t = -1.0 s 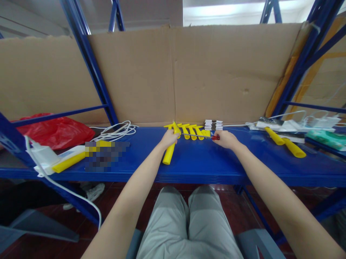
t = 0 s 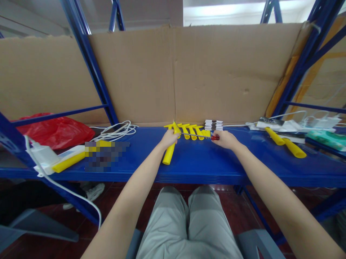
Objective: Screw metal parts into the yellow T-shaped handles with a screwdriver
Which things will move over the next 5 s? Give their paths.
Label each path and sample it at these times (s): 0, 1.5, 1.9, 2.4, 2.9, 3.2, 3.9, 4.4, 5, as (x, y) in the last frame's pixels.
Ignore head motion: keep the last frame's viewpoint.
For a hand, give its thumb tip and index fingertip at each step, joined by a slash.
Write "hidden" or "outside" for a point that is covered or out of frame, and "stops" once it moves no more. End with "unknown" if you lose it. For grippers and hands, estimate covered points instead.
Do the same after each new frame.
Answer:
red-handled screwdriver: (205, 137) (204, 145) stops
right hand: (213, 139)/(214, 139) (201, 141)/(201, 140) (187, 133)/(186, 134) (187, 135)/(185, 136) (187, 136)/(186, 137) (189, 135)/(187, 137) (224, 134)/(223, 136) (223, 135)/(223, 137) (225, 136)/(221, 138)

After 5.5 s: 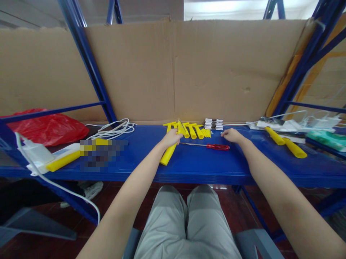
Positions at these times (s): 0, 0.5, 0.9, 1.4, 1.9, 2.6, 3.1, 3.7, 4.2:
yellow T-shaped handle: (172, 147) (172, 147) (181, 146) (209, 140) (209, 139) (170, 133) (169, 139) stops
left hand: (181, 136)/(181, 138) (181, 136)/(181, 139) (191, 136)/(191, 137) (215, 131)/(216, 131) (213, 130)/(215, 130) (174, 121)/(174, 119) (171, 125)/(170, 124) stops
right hand: (226, 136)/(220, 137) (225, 135)/(220, 136) (225, 134)/(219, 135) (223, 135)/(217, 135) (222, 135)/(217, 135) (216, 137)/(209, 137) (217, 137)/(209, 137) (220, 137)/(211, 136) (218, 136)/(212, 136)

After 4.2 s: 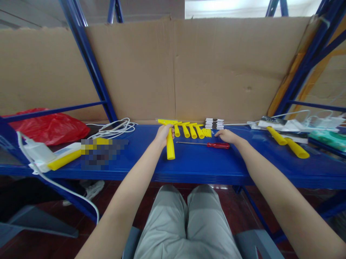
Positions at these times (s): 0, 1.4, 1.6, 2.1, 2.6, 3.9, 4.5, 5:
red-handled screwdriver: (206, 145) (205, 144) (206, 144) (207, 142) (204, 133) (204, 133) (203, 130) (203, 130)
left hand: (174, 126)/(172, 125) (177, 133)/(174, 127) (175, 133)/(171, 127) (176, 134)/(172, 128) (180, 134)/(176, 128) (180, 135)/(176, 128) (176, 135)/(174, 129) (175, 134)/(174, 129)
right hand: (219, 136)/(212, 136) (207, 145)/(212, 144) (208, 148)/(211, 145) (210, 144)/(214, 143) (208, 138)/(212, 137) (209, 137)/(213, 136) (210, 133)/(211, 132) (209, 132)/(209, 132)

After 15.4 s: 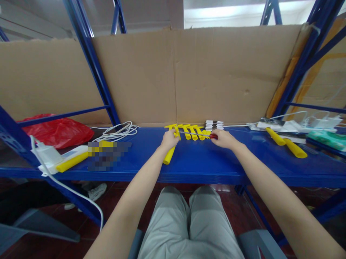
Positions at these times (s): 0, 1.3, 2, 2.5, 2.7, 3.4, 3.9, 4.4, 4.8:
right hand: (212, 138)/(211, 137) (213, 143)/(215, 141) (206, 142)/(206, 143) (208, 141)/(208, 141) (208, 140)/(208, 141) (208, 140)/(207, 140) (188, 134)/(186, 135) (182, 131)/(180, 132) (182, 131)/(180, 133)

